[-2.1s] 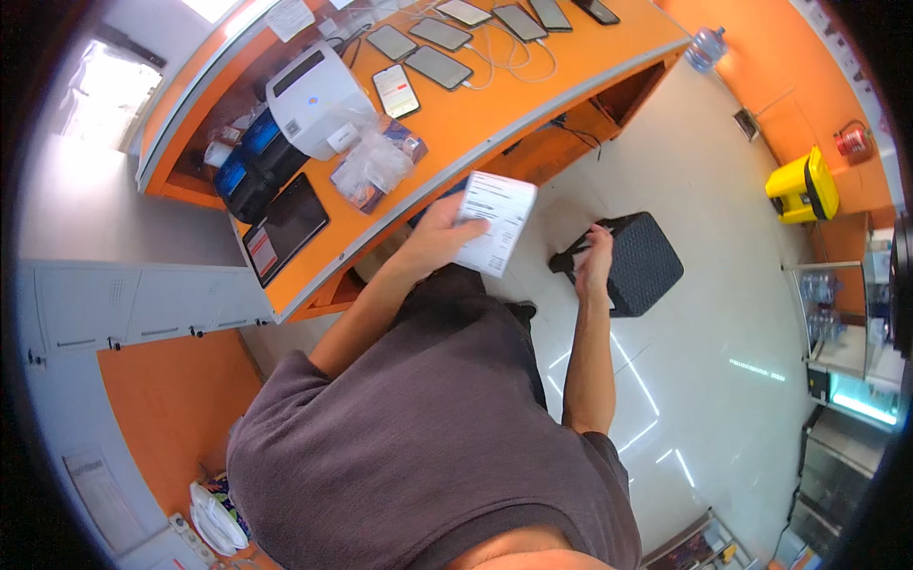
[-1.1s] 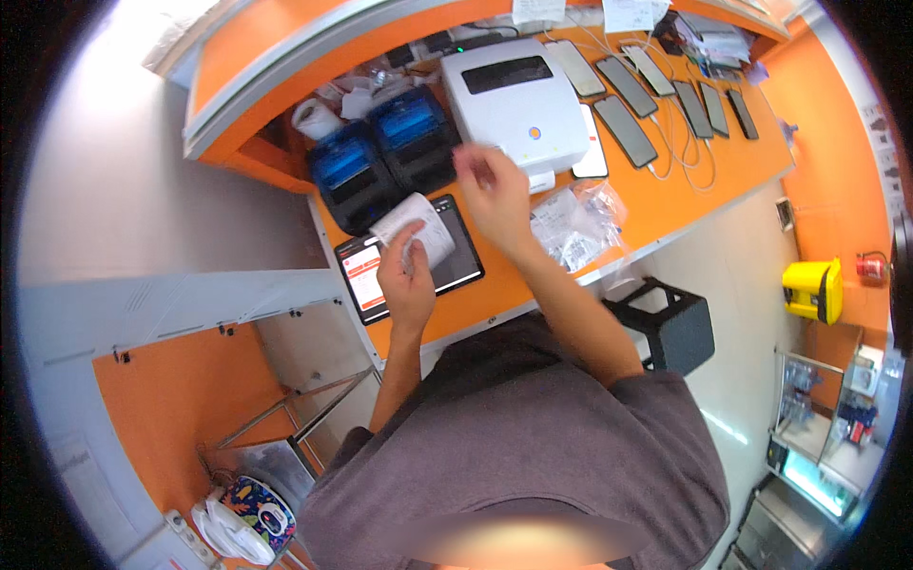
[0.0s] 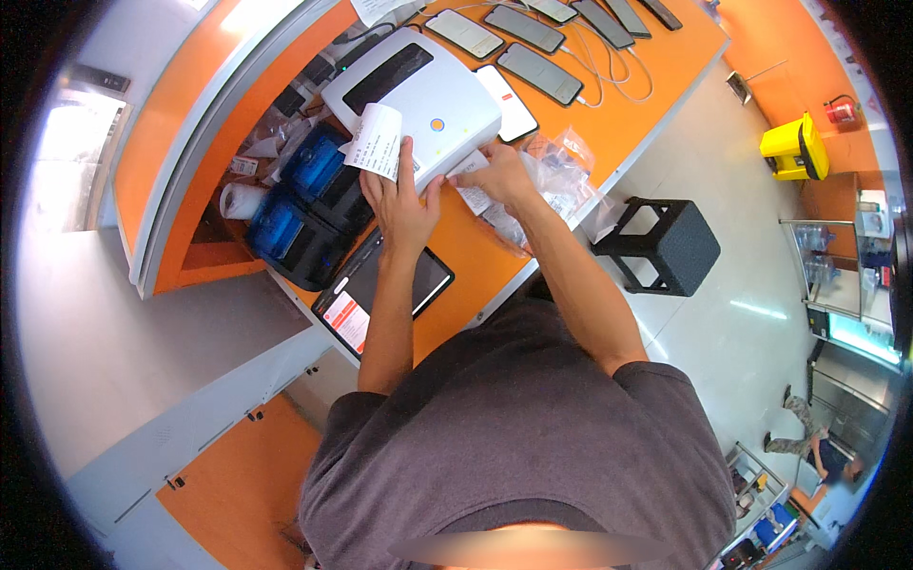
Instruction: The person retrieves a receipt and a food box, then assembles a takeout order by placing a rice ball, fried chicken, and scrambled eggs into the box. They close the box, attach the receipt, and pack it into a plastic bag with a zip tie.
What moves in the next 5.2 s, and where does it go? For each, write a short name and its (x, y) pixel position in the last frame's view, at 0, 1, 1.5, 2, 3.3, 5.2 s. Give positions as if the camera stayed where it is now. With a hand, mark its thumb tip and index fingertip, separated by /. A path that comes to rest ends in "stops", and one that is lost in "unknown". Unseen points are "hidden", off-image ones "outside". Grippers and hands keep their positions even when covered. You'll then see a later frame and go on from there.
long white paper receipt: (375, 141) (634, 147) (742, 376) (751, 429) outside hidden
small white printed label: (466, 167) (683, 276) (753, 499) (702, 511) outside outside
left hand: (440, 179)/(407, 138) (634, 198)/(648, 171) (631, 286)/(627, 278) (752, 430)/(753, 430) outside unknown
right hand: (454, 181)/(465, 154) (657, 288)/(669, 255) (745, 501)/(751, 498) (694, 506)/(692, 511) outside outside

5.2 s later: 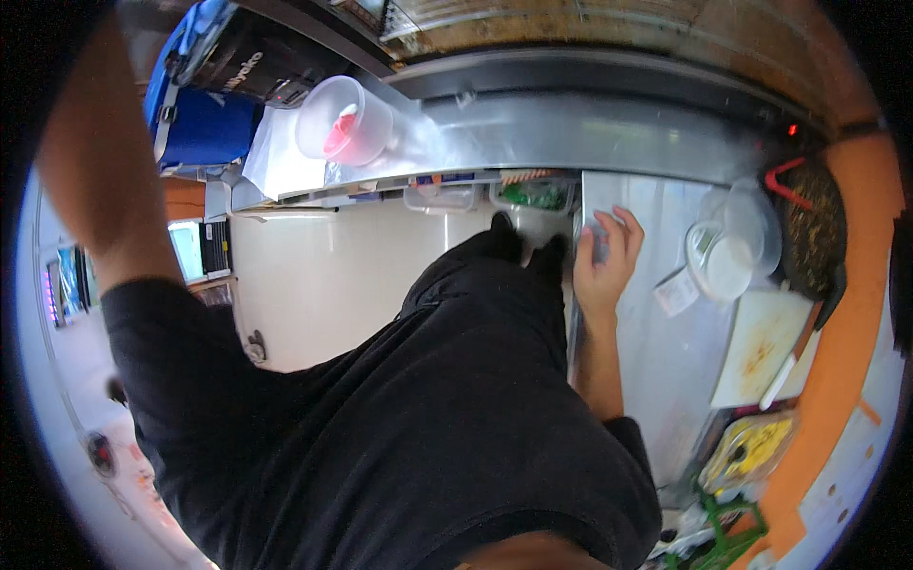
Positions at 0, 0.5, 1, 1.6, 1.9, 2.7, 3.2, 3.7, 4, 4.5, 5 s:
colorful cardboard food box: hidden (504, 177) (535, 178) (498, 227) (540, 331) (614, 368) stops
blue cooler lid: (171, 64) (171, 64) (171, 64) (171, 64) (171, 64) (160, 101) (127, 147) (118, 167) (119, 164) (139, 107) (145, 101)
paper-wrapped rice ball: hidden hidden hidden hidden hidden hidden (143, 158) (210, 147) (209, 148) (149, 135) (414, 315)
right hand: (587, 233)/(596, 217) (466, 255)/(475, 265) (506, 186)/(515, 186) (495, 245)/(503, 232) (552, 362)/(561, 351) (488, 228)/(536, 222) (145, 112)/(139, 106) (198, 146)/(212, 134) (193, 158)/(209, 143) (141, 139)/(145, 134) (424, 314)/(428, 304)

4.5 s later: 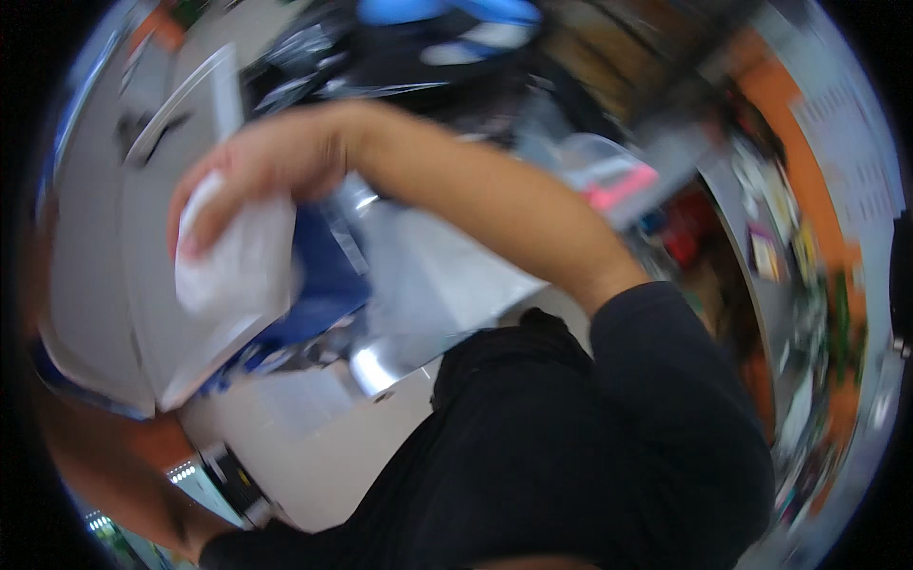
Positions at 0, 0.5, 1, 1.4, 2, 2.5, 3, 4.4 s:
colorful cardboard food box: (765, 252) (765, 252) (770, 249) (770, 256) (796, 251) (804, 262) (784, 263) (791, 276)
blue cooler lid: (107, 242) (395, 93) hidden hidden hidden hidden (616, 33) (616, 33)
paper-wrapped rice ball: (235, 249) (652, 335) (711, 316) (738, 292) (767, 303) (769, 287) (745, 305) (743, 284)
left hand: (65, 245)/(52, 185) (337, 130)/(331, 83) (737, 261)/(754, 248) (738, 256)/(747, 251) (769, 241)/(775, 245) (771, 244)/(769, 246) (744, 240)/(743, 241) (746, 268)/(750, 251)
right hand: (217, 257)/(201, 260) (677, 315)/(662, 314) (742, 308)/(732, 298) (765, 286)/(756, 280) (788, 291)/(783, 285) (775, 283)/(783, 258) (750, 306)/(757, 277) (751, 284)/(757, 272)

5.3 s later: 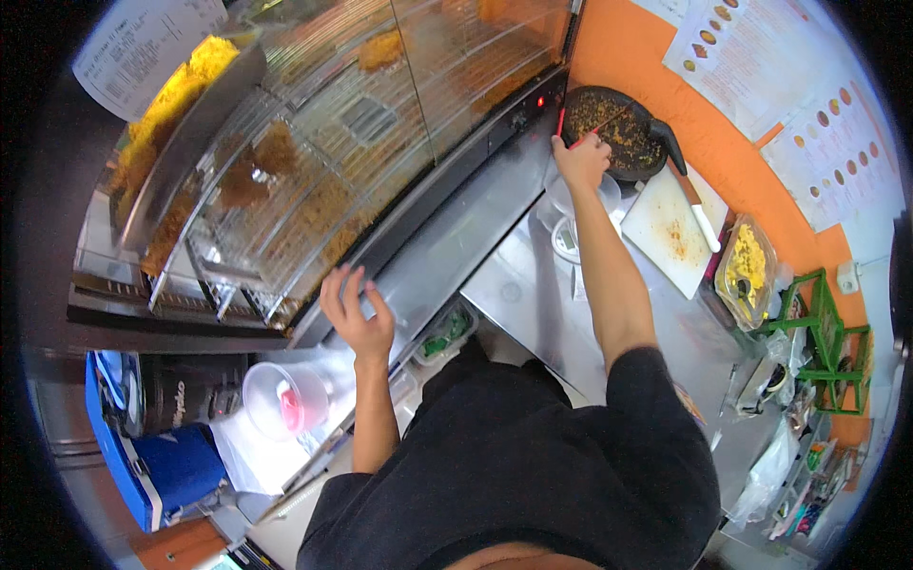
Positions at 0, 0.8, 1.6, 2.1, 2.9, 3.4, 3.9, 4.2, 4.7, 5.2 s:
red-handled metal tongs: (573, 131) (589, 127) (675, 106) (567, 37) (477, 15) (464, 15) (564, 23) (703, 174) (706, 275) (728, 305)
sliding glass warmer door: (478, 64) (478, 64) (466, 36) (363, 113) (351, 104) (361, 92) (368, 100) (397, 80) (450, 40) (462, 31)
fried chicken piece: hidden (493, 7) (493, 7) (493, 7) (493, 7) (486, 14) (484, 18) (626, 108) (652, 191) (679, 219)
left hand: (366, 282)/(349, 267) (313, 251)/(253, 247) (486, 123)/(484, 70) (408, 208)/(386, 153) (396, 229)/(372, 180) (403, 229)/(378, 186) (421, 207)/(390, 162) (467, 166)/(441, 115) (523, 112)/(513, 69) (518, 101)/(517, 62)
right hand: (554, 143)/(586, 139) (595, 162)/(624, 131) (702, 161)/(714, 132) (620, 83)/(620, 39) (513, 37)/(493, 7) (476, 38)/(461, 17) (647, 83)/(621, 38) (754, 260)/(753, 214) (724, 338)/(736, 324) (738, 368)/(756, 347)

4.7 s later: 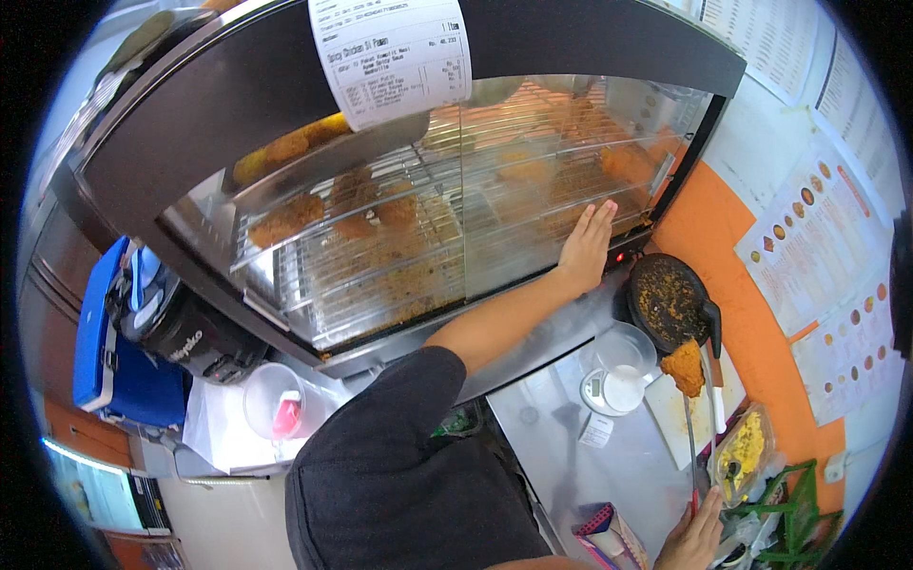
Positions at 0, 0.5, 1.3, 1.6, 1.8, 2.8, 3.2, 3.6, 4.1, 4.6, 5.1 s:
colorful cardboard food box: (611, 539) (611, 539) (611, 539) (611, 539) (611, 539) (650, 525) (648, 532) (650, 530) (644, 538) stops
paper-wrapped rice ball: hidden (605, 542) (605, 542) (605, 542) (605, 542) (622, 539) stops
red-handled metal tongs: (702, 449) (709, 475) outside outside outside outside outside outside (641, 333) (662, 302) (649, 311)
sliding glass warmer door: (571, 178) (582, 173) (606, 168) (602, 175) stops
fried chicken piece: (683, 366) (697, 397) (589, 524) (588, 547) (592, 569) (649, 548) stops
left hand: (602, 264)/(609, 222) (602, 251)/(615, 216) (631, 237)/(637, 205) (535, 497)/(546, 498) (573, 542)/(586, 541) (608, 549)/(633, 522) (612, 550)/(641, 525) (608, 547)/(625, 532) (545, 477)/(552, 474) (472, 385)/(475, 382) (633, 462)/(640, 459)
right hand: (698, 505)/(713, 496) (701, 533)/(724, 518) outside outside outside outside outside outside (634, 369)/(664, 374) (623, 326)/(641, 327) (776, 546)/(775, 550)

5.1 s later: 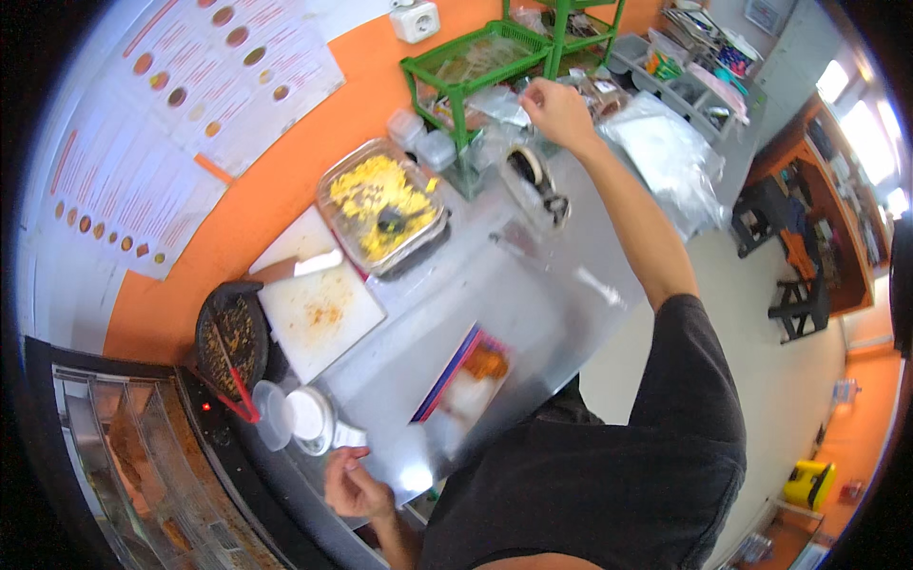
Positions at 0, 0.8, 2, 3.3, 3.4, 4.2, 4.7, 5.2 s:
colorful cardboard food box: (465, 379) (465, 379) (465, 379) (424, 347) (425, 344) (457, 370) (461, 381) (461, 381)
green sauce packet: hidden (559, 237) (466, 422) (437, 375) (437, 372) hidden hidden hidden
left hand: (343, 463)/(341, 452) (540, 247)/(528, 239) (468, 445)/(465, 448) (443, 386)/(420, 379) (442, 385)/(419, 379) (432, 406)/(423, 397) (361, 284)/(347, 278) (379, 257)/(350, 250)
right hand: (519, 100)/(527, 97) (579, 230)/(560, 230) (582, 67)/(587, 63) (446, 353)/(437, 354) (447, 354)/(437, 356) (474, 291)/(472, 283) (423, 215)/(422, 207) (409, 226)/(412, 225)

